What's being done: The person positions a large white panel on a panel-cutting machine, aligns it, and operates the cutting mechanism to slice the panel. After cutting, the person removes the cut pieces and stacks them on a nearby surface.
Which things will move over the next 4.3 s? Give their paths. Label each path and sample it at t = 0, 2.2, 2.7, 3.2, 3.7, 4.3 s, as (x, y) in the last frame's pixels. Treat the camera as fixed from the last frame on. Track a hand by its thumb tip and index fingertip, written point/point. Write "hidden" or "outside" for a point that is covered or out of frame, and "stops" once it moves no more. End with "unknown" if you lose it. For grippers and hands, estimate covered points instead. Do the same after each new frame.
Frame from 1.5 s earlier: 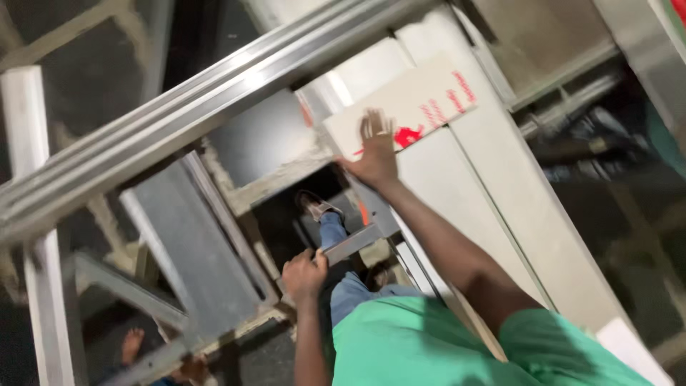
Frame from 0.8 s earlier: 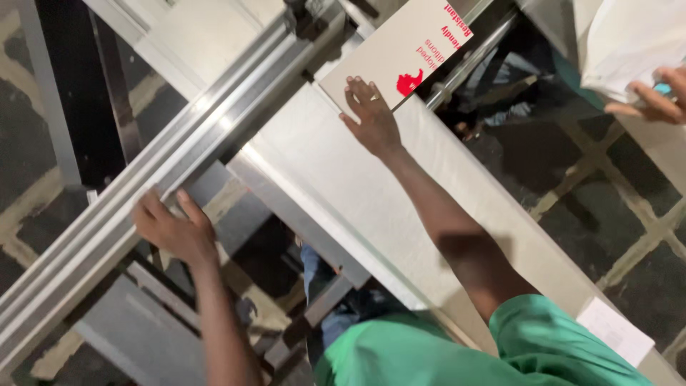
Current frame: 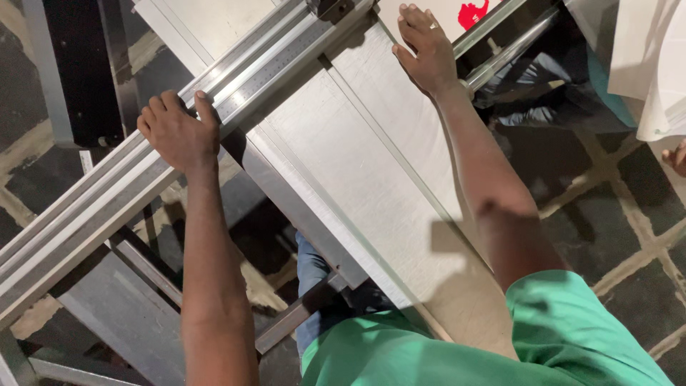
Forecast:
white panel with red print: (439, 16) (300, 117) (299, 111) (298, 110) (323, 101) (348, 87)
metal flip stop with black knob: hidden outside outside outside (78, 200) (241, 59)
sliding saw table with aluminium fence: (370, 177) (426, 185) stops
left hand: (197, 100)/(182, 109) outside outside outside (91, 225)/(55, 227) (231, 103)/(207, 80)
right hand: (394, 50)/(399, 22) (273, 158)/(264, 138) (274, 157)/(261, 134) (276, 158)/(261, 137) (285, 154)/(268, 132) (296, 148)/(280, 125)

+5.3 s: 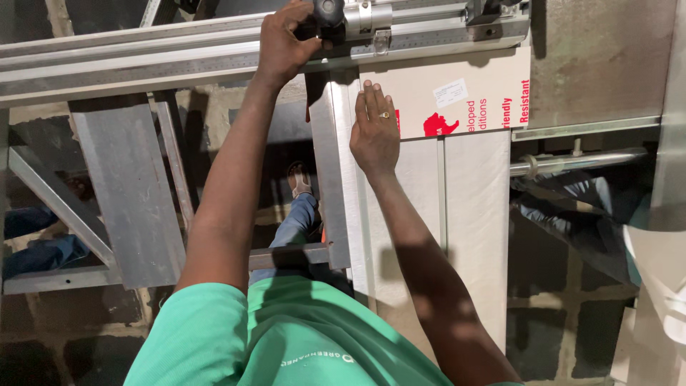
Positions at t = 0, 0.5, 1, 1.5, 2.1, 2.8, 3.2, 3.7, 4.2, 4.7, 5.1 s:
white panel with red print: (444, 96) (444, 97) (447, 96) (452, 98) (455, 97) (462, 96) (451, 93) (458, 93) (469, 99) (483, 97) (483, 102)
metal flip stop with black knob: (354, 17) (355, 18) (366, 13) (382, 16) (389, 14) (373, 12) (375, 9) (376, 14) outside (413, 55) (382, 59)
left hand: (328, 42)/(322, 13) (330, 42)/(328, 10) (359, 14)/(336, 6) (336, 24)/(289, 12) (330, 36)/(295, 17) outside (358, 13)/(344, 9) (354, 24)/(340, 12) outside (359, 78)/(356, 54) (355, 99)/(360, 73)
right hand: (361, 117)/(362, 91) (361, 119)/(361, 92) (365, 120)/(364, 92) (366, 119)/(368, 93) (367, 123)/(369, 96) (375, 140)/(384, 114) (439, 133)/(466, 105) (452, 129)/(472, 103) (453, 135)/(475, 109) (462, 129)/(488, 106) (462, 129)/(490, 106)

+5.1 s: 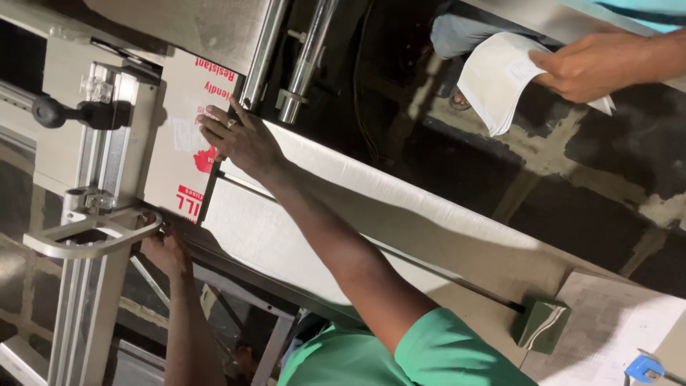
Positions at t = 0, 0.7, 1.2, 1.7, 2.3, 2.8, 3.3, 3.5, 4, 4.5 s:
white panel with red print: (193, 134) (103, 203) outside outside outside (13, 312) (35, 303) (3, 322) outside outside
metal flip stop with black knob: (91, 225) (78, 235) stops
sliding saw table with aluminium fence: (327, 220) (327, 220) (301, 203) (284, 199) (280, 210) (285, 216) (289, 223) (291, 225) (296, 212) (275, 189)
left hand: (164, 226)/(147, 211) (149, 252)/(128, 236) (72, 269)/(67, 272) (65, 264)/(66, 270) (70, 265)/(63, 264) unknown
right hand: (216, 158)/(202, 126) (215, 168)/(201, 139) (156, 198)/(166, 188) (157, 191)/(146, 173) (160, 187)/(153, 174) (162, 185)/(157, 176) (163, 180)/(151, 170) (159, 190)/(154, 180) (179, 209)/(165, 193) (227, 187)/(217, 178)

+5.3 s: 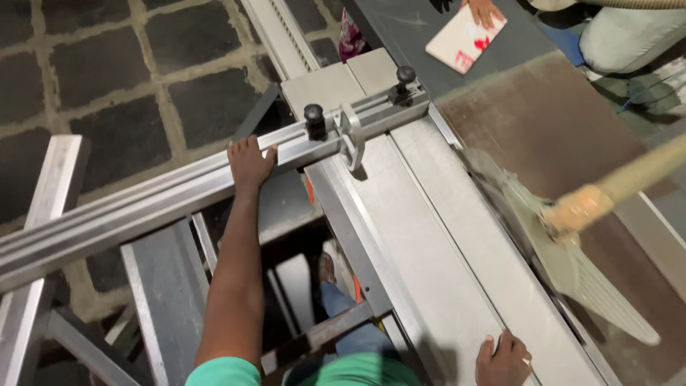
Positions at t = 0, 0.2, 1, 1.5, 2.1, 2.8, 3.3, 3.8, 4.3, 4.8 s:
sliding saw table with aluminium fence: (445, 236) (430, 205) (439, 236) (451, 252) (454, 272) (474, 294) (468, 290) (478, 313) stops
left hand: (272, 142)/(251, 135) (315, 128)/(316, 117) (295, 251)/(292, 228) (308, 340)/(294, 316) (310, 344)/(291, 322) (309, 342)/(288, 316) (306, 340)/(290, 318) (346, 385)/(332, 351) outside outside
right hand: (484, 328)/(501, 322) (481, 316)/(494, 311) (490, 330)/(501, 325) (488, 329)/(499, 326) (477, 358)/(498, 350) outside outside outside outside outside

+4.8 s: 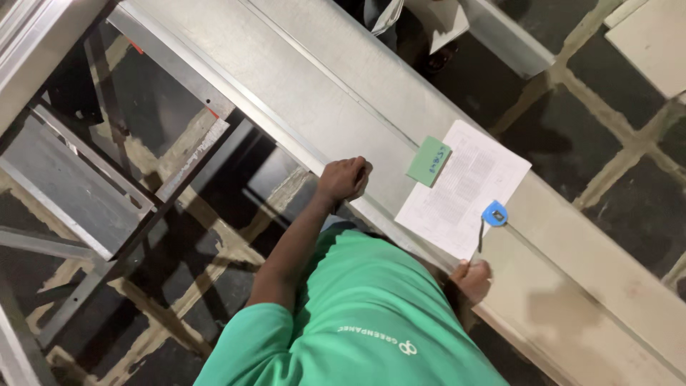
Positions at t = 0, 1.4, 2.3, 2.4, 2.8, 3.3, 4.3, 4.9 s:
small green block: (429, 161) (429, 161) (429, 161) (429, 161) (429, 161) (434, 164) (489, 242) (495, 236)
printed cutting list sheets: (463, 191) (463, 191) (463, 191) (463, 191) (463, 191) (463, 191) (508, 236) (529, 255)
left hand: (364, 171)/(362, 165) (366, 173)/(363, 168) (366, 175)/(362, 169) (365, 175)/(363, 169) (364, 174)/(362, 169) (408, 211)/(445, 168) (451, 274)/(499, 255) (497, 271)/(512, 252)
right hand: (462, 255)/(471, 259) (468, 259)/(478, 261) (477, 227)/(491, 214) (479, 195)/(493, 173) (482, 182)/(489, 163) (480, 340)/(495, 347) outside outside

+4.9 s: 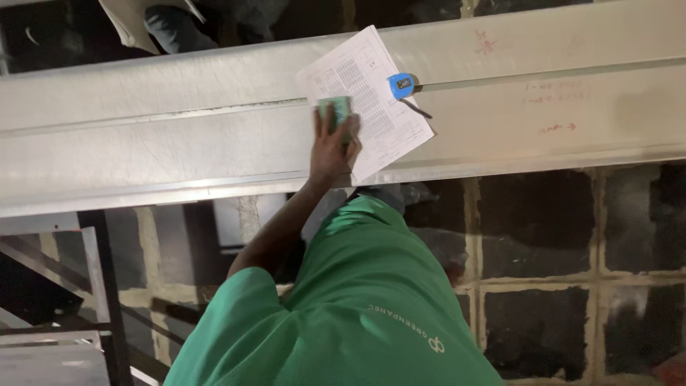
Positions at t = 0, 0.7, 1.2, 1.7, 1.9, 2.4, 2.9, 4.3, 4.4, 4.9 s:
left hand: (358, 140)/(352, 115) (355, 156)/(303, 116) (384, 150)/(363, 139) (366, 105)/(343, 99) (384, 133)/(363, 128) (368, 168)/(351, 160) (442, 158)/(421, 128) (427, 150)/(422, 130) (443, 145)/(440, 125) (449, 154)/(439, 134)
right hand: (464, 270)/(471, 268) (453, 144)/(455, 132) (429, 138)/(432, 140) (426, 133)/(430, 136) (430, 134)/(433, 138) (430, 129)/(430, 136) (435, 131)/(432, 138) (512, 142)/(508, 147) (520, 146)/(517, 151) (532, 140)/(530, 147)

